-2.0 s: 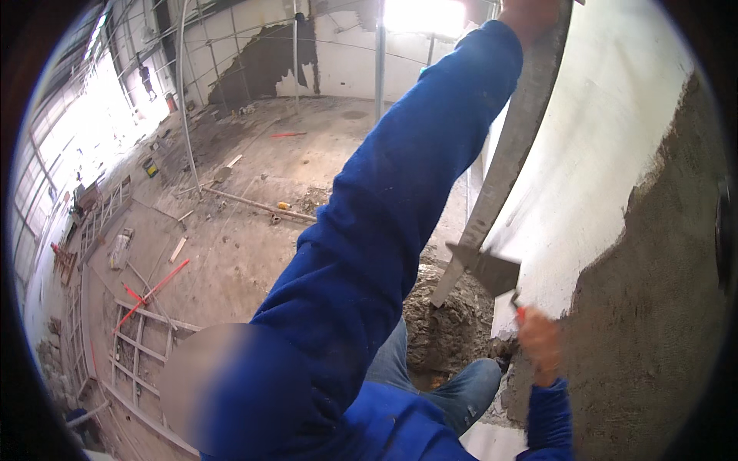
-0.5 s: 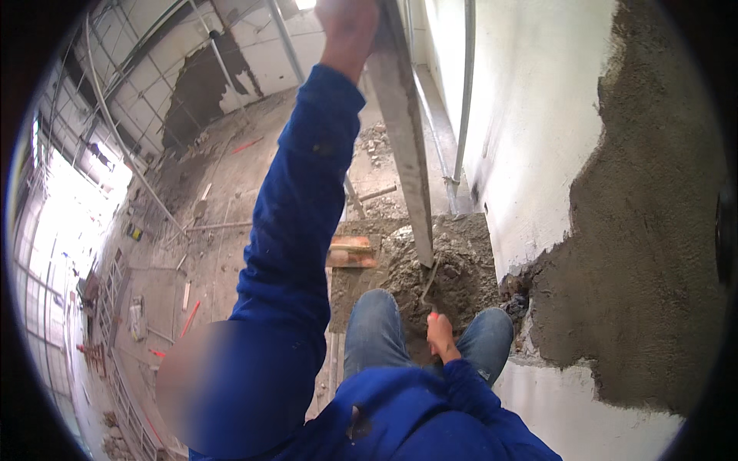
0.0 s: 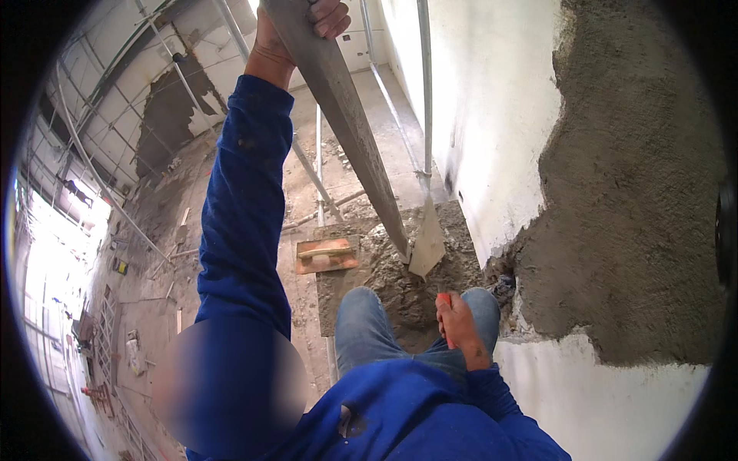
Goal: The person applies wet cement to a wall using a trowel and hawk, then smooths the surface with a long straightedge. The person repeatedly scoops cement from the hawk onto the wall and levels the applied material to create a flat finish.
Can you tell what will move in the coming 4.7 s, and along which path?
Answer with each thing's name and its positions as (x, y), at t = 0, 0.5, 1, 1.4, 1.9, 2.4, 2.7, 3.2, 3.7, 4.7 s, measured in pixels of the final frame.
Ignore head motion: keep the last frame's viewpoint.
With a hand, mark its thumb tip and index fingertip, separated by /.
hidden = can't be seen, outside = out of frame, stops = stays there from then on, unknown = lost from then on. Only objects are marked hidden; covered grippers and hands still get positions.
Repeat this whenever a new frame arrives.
long metal straightedge: (323, 63) (342, 70) (379, 60) (387, 73) (364, 85) outside outside outside outside (644, 394)
pointed trowel with orange handle: (429, 259) (411, 280) (420, 268) (406, 280) (415, 277) (420, 285) (425, 280) (423, 291) (446, 305) (444, 362)
left hand: outside/(305, 3) outside outside outside outside outside/(324, 8) (348, 0)/(333, 21) (356, 53)/(346, 69) unknown
right hand: (439, 300)/(438, 304) (424, 308)/(430, 309) (417, 288)/(429, 276) (403, 295)/(411, 295) (418, 308)/(423, 312) (416, 316)/(420, 322) (422, 312)/(424, 316) (420, 319)/(423, 321) (424, 343)/(432, 338) (433, 375)/(434, 380)

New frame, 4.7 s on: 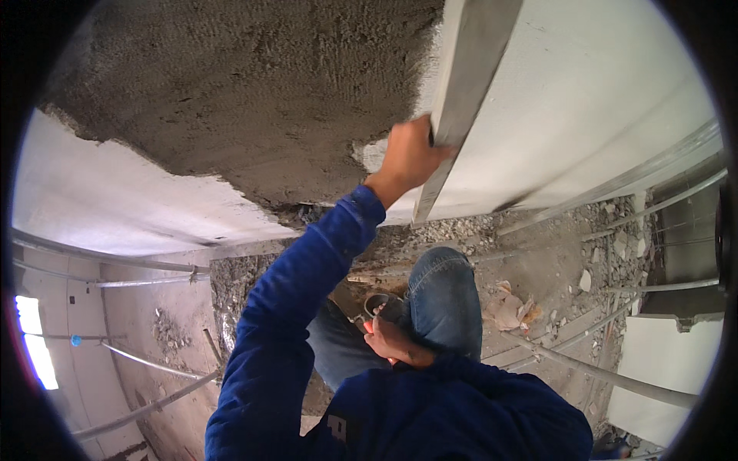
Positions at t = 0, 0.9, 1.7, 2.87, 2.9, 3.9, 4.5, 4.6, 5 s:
long metal straightedge: (470, 75) (508, 86) (485, 105) stops
pointed trowel with orange handle: (357, 323) (379, 330) (378, 318) (254, 264) (254, 281) (269, 292) (280, 286) (281, 289) (284, 297)
left hand: (451, 149)/(436, 133) (440, 197)/(431, 192) (390, 187)/(379, 180) (283, 366)/(279, 363) (285, 368)/(282, 365) (293, 372)/(291, 373) (265, 392)/(259, 394) (261, 395)/(252, 397) (256, 399)/(251, 398)
right hand: (369, 337)/(377, 334) (379, 356)/(387, 350) (386, 340)/(397, 334) (284, 298)/(288, 284) (294, 300)/(298, 287) (307, 309)/(313, 301) (325, 303)/(330, 293) (328, 305)/(332, 294) (331, 308)/(332, 297)

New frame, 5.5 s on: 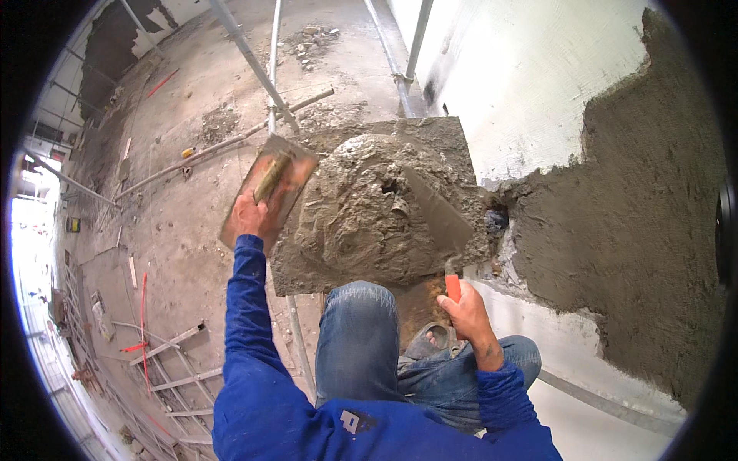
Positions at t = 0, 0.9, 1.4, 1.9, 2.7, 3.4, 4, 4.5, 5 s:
pointed trowel with orange handle: (446, 228) (386, 247) (384, 269) (414, 220) (392, 229) (413, 249) (411, 239) (402, 241) (427, 258)
rectangular orange plastering float (hawk): (270, 191) (289, 148) (291, 148) (297, 154) (265, 161) (301, 149) (285, 151) (287, 148) (306, 145)
left hand: (262, 198)/(255, 194) (286, 160)/(280, 157) (295, 158)/(288, 156) (295, 164)/(286, 162) (269, 169)/(261, 170) (298, 158)/(287, 156) (286, 162)/(279, 162) (290, 158)/(284, 159) (305, 156)/(297, 156)
right hand: (442, 298)/(451, 292) (435, 253)/(441, 250) (433, 295)/(439, 289) (463, 233)/(469, 229) (429, 245)/(440, 242) (448, 275)/(452, 275) (454, 273)/(452, 270) (443, 282)/(440, 275) (463, 309)/(466, 302)

